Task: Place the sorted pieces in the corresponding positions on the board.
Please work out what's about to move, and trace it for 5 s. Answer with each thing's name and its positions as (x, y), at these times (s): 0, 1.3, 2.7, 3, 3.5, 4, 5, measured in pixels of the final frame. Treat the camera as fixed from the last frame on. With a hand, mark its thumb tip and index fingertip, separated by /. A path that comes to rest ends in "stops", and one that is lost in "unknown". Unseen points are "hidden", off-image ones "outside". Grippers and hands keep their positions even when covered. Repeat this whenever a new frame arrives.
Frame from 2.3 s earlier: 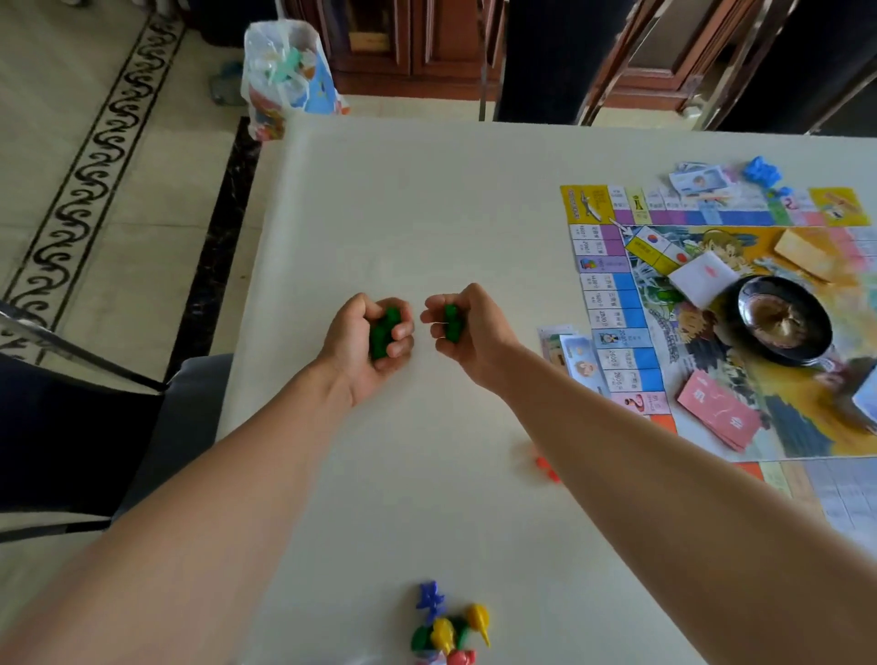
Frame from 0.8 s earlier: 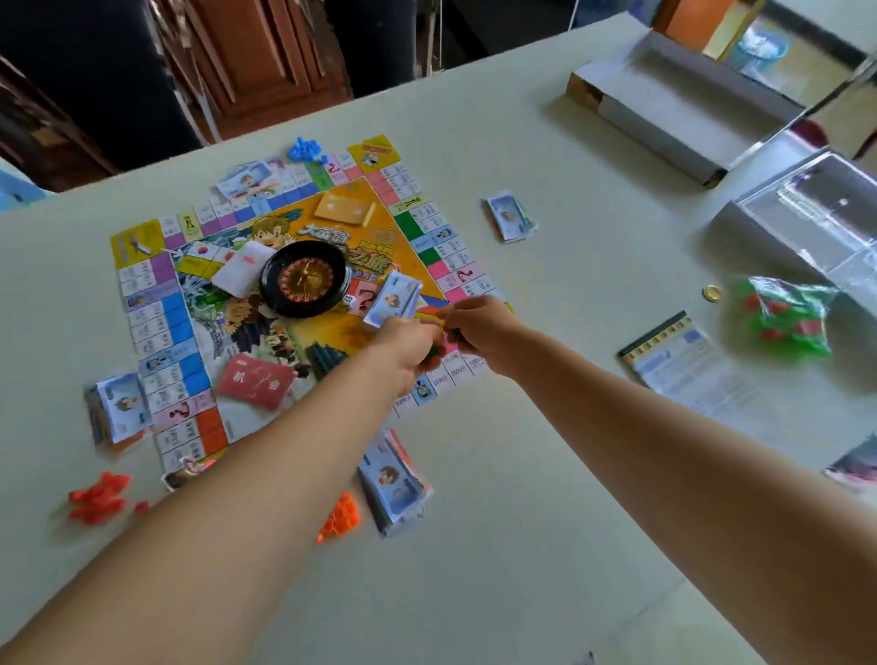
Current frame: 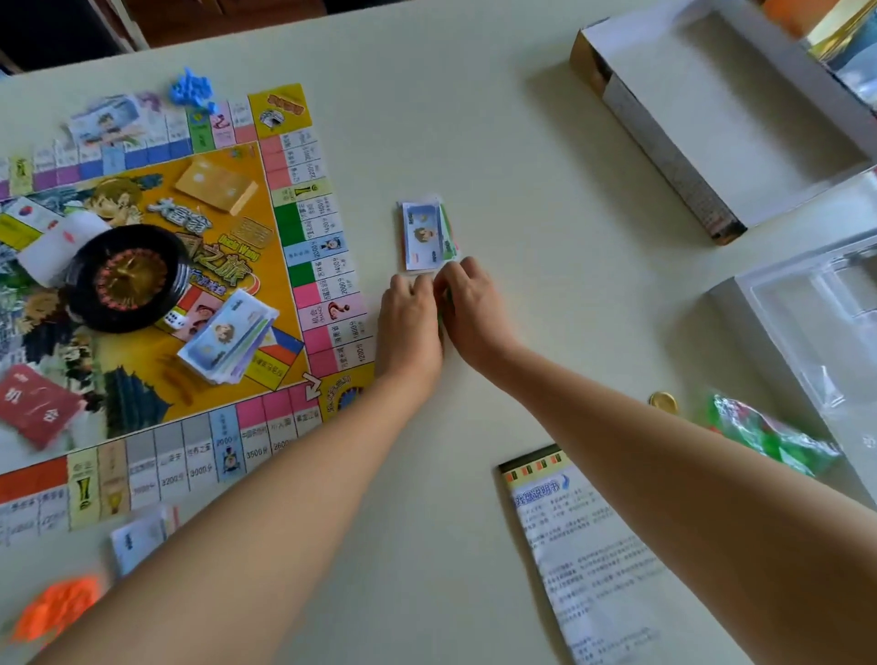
bag of green and red pieces: (771, 436) (771, 436) (771, 436) (771, 436) (757, 479) (818, 434) outside
left hand: (419, 308)/(425, 280) (428, 324)/(417, 281) (544, 511)/(541, 488) (651, 491)/(644, 461) (723, 461)/(706, 459) (787, 430)/(792, 424) (796, 411)/(789, 412)
right hand: (453, 299)/(446, 296) (479, 307)/(464, 276) (608, 505)/(608, 457) (724, 476)/(771, 408) (796, 471)/(791, 403) (821, 437)/(813, 429) outside

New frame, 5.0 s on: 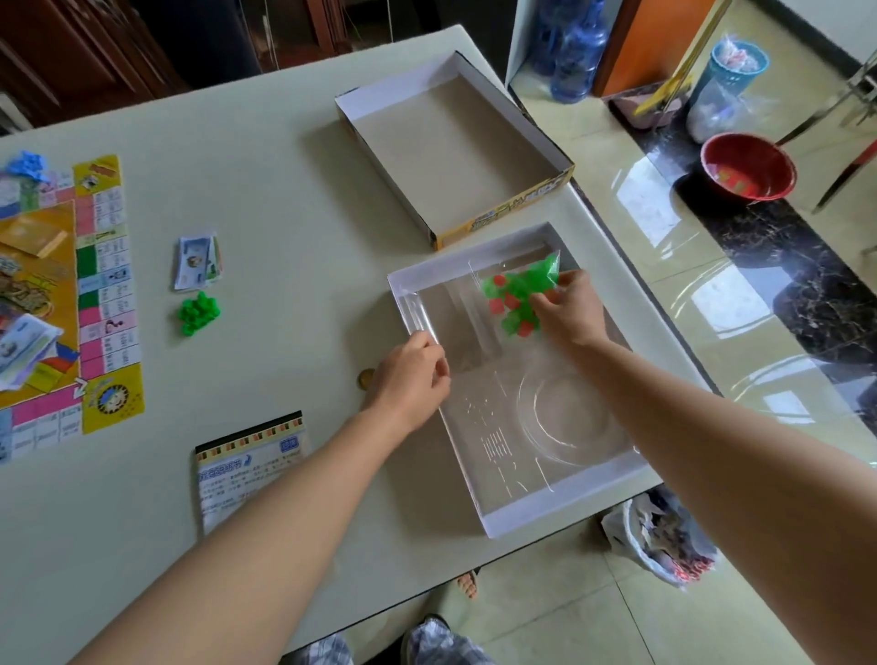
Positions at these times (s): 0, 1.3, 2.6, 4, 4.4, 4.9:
left hand: (443, 371)/(443, 372) (460, 356)/(434, 332) (198, 565)/(203, 511) outside outside outside
right hand: (532, 294)/(552, 288) (446, 340)/(446, 340) (267, 498)/(249, 468) outside outside outside

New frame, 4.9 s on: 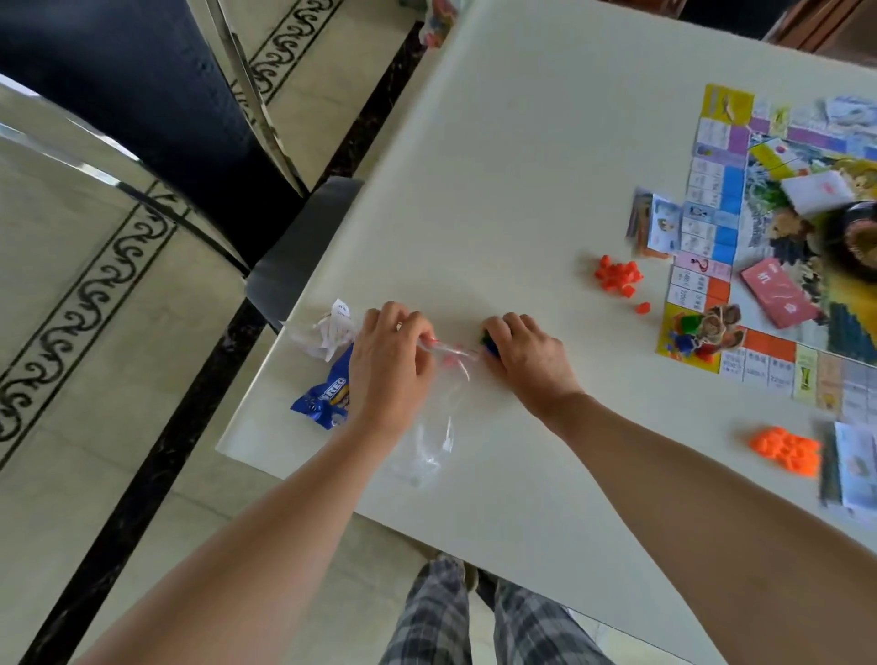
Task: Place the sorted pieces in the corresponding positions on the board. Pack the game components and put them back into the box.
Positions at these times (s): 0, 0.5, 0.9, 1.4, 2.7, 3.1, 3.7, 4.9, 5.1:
clear zip bag with red seal: (428, 411) (503, 432) (544, 450) (520, 470) (463, 470) (472, 459) (495, 443) (781, 546) (781, 530)
bunch of blue, yellow and green pawns: (491, 343) (548, 320) (546, 359) (499, 405) (465, 432) (466, 432) (483, 418) (700, 534) (706, 520)
red pawns: (449, 361) (449, 361) hidden hidden (470, 346) (466, 340) hidden (716, 513) (722, 502)
left hand: (414, 349)/(424, 343) (476, 361)/(487, 355) (519, 375)/(515, 367) (489, 396)/(498, 390) (431, 414)/(444, 412) (447, 396)/(452, 394) (486, 373)/(491, 361) (716, 497)/(695, 486) (735, 486)/(696, 497)
right hand: (487, 344)/(496, 340) (526, 301)/(533, 308) (522, 364)/(513, 367) (511, 370)/(502, 375) (472, 354)/(462, 347) (480, 356)/(461, 348) (521, 375)/(522, 367) (746, 489)/(758, 501) (755, 476)/(753, 486)

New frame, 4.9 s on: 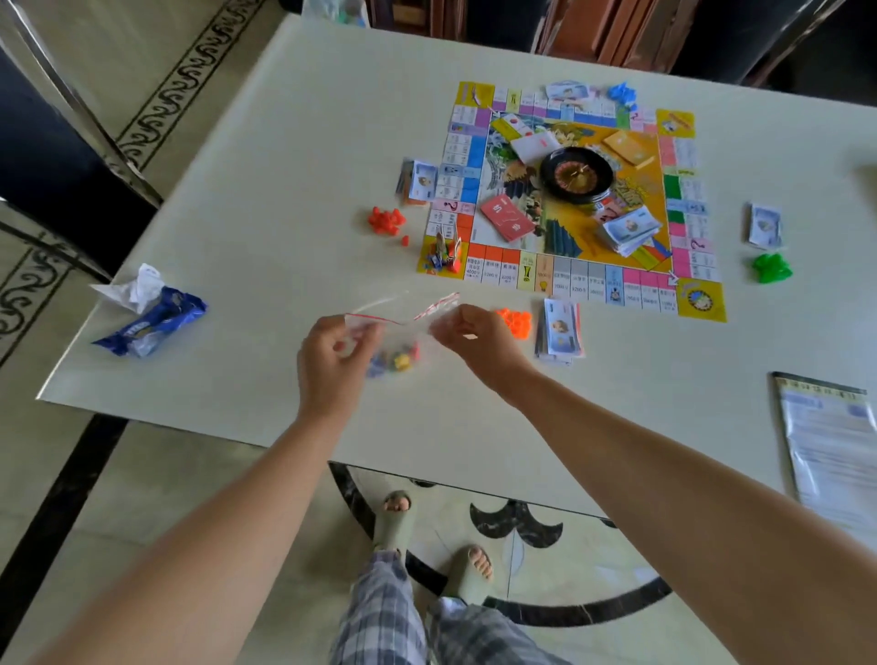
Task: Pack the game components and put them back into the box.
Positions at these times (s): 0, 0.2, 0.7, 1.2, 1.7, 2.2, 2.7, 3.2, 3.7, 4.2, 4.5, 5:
printed instruction sheet: (830, 452) (830, 452) (830, 452) (830, 452) (830, 452) (846, 442) outside outside outside outside outside outside
clear zip bag with red seal: (397, 336) (405, 331) (420, 375) (507, 338) (815, 465) outside outside outside outside stops
bunch of blue, yellow and green pawns: (391, 362) (397, 354) (418, 378) (506, 347) (819, 467) outside outside outside outside stops
red pawns: (414, 352) (421, 345) (434, 370) (525, 316) (862, 437) outside outside hidden hidden hidden outside hidden
left hand: (378, 324)/(380, 328) (387, 313)/(390, 340) (409, 400)/(407, 352) (507, 329)/(512, 332) (809, 449)/(787, 449) (832, 451)/(832, 448) outside outside outside outside outside outside
right hand: (433, 332)/(439, 337) (443, 324)/(443, 331) (433, 350)/(437, 353) (525, 315)/(507, 324) (839, 444)/(831, 437) outside outside outside outside outside outside outside

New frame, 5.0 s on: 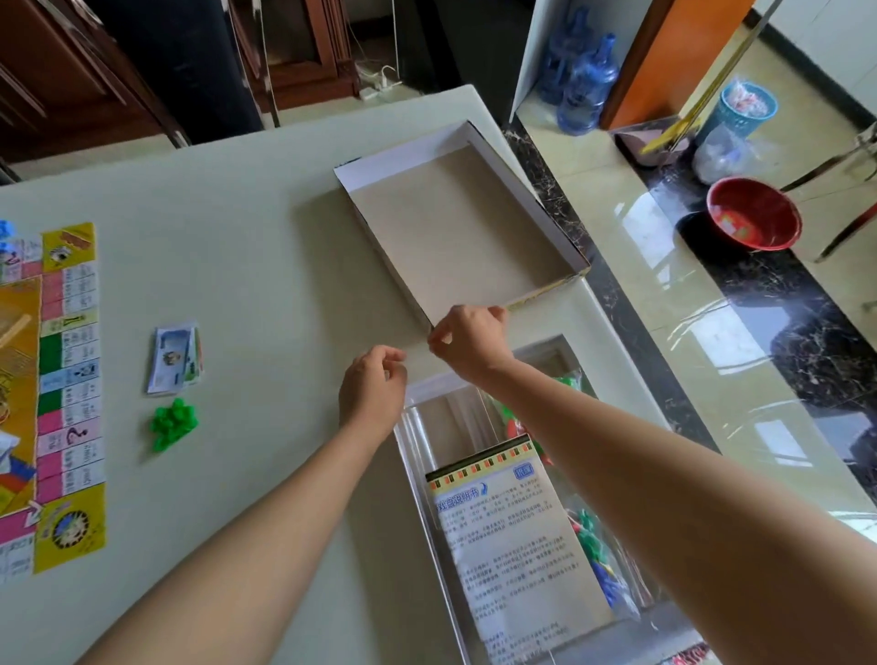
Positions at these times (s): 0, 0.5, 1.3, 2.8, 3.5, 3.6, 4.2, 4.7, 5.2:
yellow illustrated box lid: (459, 224) (458, 149) (511, 444) (521, 496) (523, 540) (522, 550) outside outside outside
left hand: (391, 363)/(401, 356) (450, 358)/(460, 349) (479, 577)/(457, 595) (483, 596)/(459, 613) (453, 660)/outside outside outside outside outside
right hand: (434, 336)/(431, 341) (532, 244)/(528, 242) (732, 497)/(680, 494) (663, 554)/(636, 570) (650, 580)/(628, 599) (655, 598)/(629, 608) outside outside outside

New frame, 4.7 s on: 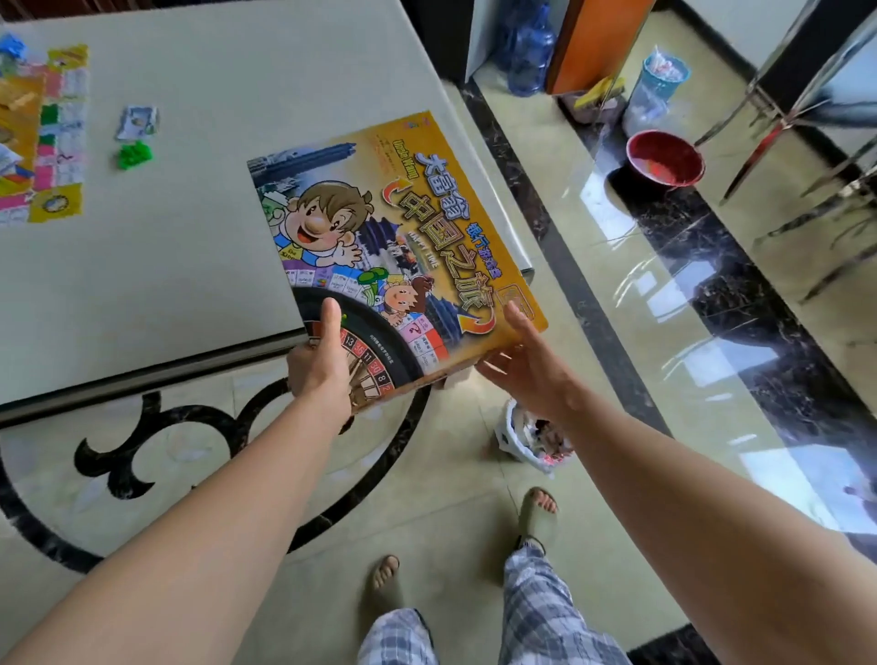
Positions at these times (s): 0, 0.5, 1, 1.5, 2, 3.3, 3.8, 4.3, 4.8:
yellow illustrated box lid: (392, 258) (608, 200) (612, 232) (562, 266) (532, 304) (528, 329) (528, 329) (528, 329) hidden
left hand: (329, 300)/(333, 348) (587, 223)/(584, 250) (580, 245)/(571, 262) (537, 287)/(529, 291) (516, 329)/(516, 331) (564, 281)/(568, 279) (507, 229)/(495, 222) (319, 330)/(304, 310) (13, 356)/outside
right hand: (497, 310)/(479, 323) (687, 247)/(686, 247) (652, 246)/(652, 253) (585, 275)/(585, 285) (551, 320)/(550, 325) (568, 287)/(566, 286) (530, 201)/(518, 198) (380, 278)/(378, 269) (80, 322)/(70, 308)

